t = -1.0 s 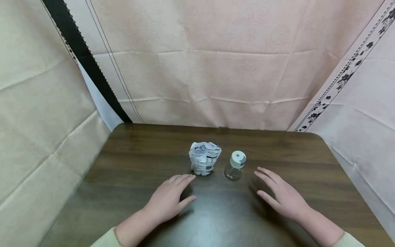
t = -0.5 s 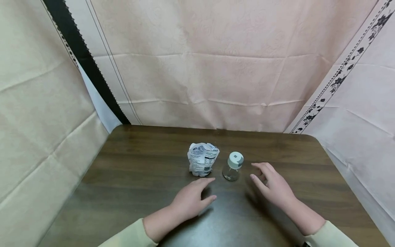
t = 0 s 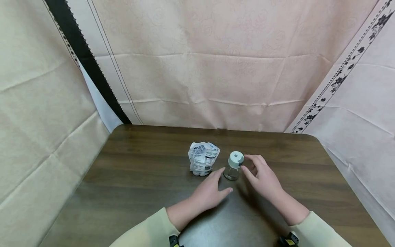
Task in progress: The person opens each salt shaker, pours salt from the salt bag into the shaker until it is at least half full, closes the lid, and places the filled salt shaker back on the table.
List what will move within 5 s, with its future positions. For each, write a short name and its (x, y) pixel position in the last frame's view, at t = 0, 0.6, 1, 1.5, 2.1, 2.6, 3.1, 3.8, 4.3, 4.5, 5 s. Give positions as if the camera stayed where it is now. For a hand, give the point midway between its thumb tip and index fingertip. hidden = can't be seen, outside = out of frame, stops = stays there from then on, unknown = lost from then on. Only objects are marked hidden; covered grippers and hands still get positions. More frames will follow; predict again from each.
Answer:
left hand: (227, 178) (233, 165) (233, 164) (235, 167) (238, 169) (238, 168) (237, 169) (236, 167) stops
right hand: (241, 162) (233, 155) (231, 155) (232, 160) (231, 162) (227, 159) (230, 161) (229, 162) (230, 164) (230, 165) (230, 158)

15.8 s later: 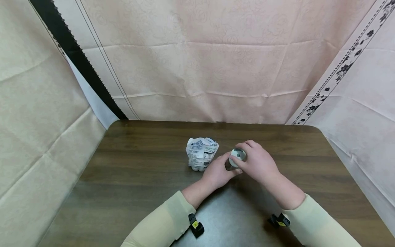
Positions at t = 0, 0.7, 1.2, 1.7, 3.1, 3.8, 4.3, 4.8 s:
pale green shaker lid: (238, 155) (236, 157) (242, 152) (257, 151) (258, 166) stops
left hand: (237, 161) (236, 160) (236, 161) (236, 161) (236, 162) (234, 162) (228, 172) (211, 181)
right hand: (232, 153) (231, 156) (238, 151) (253, 149) (253, 165) (253, 162) (252, 163) (248, 166)

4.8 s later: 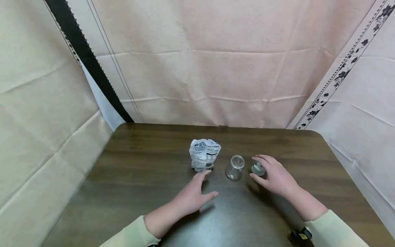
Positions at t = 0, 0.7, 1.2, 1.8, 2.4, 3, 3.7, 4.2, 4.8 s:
white printed salt bag: (204, 154) (204, 154) (204, 154) (203, 155) (202, 156) (204, 154) (209, 152) (212, 152) (215, 153)
left hand: (213, 180) (192, 174) (192, 163) (200, 160) (201, 161) stops
right hand: (249, 167) (242, 161) (219, 148) (200, 142) (197, 143) (199, 140) (208, 140) (216, 139) (225, 140)

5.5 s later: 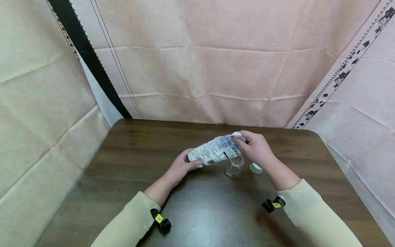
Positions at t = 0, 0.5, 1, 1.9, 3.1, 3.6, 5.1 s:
left hand: (199, 156) (198, 154) (198, 153) (199, 151) (200, 147) stops
right hand: (231, 140) (234, 142) (236, 143) (240, 144) stops

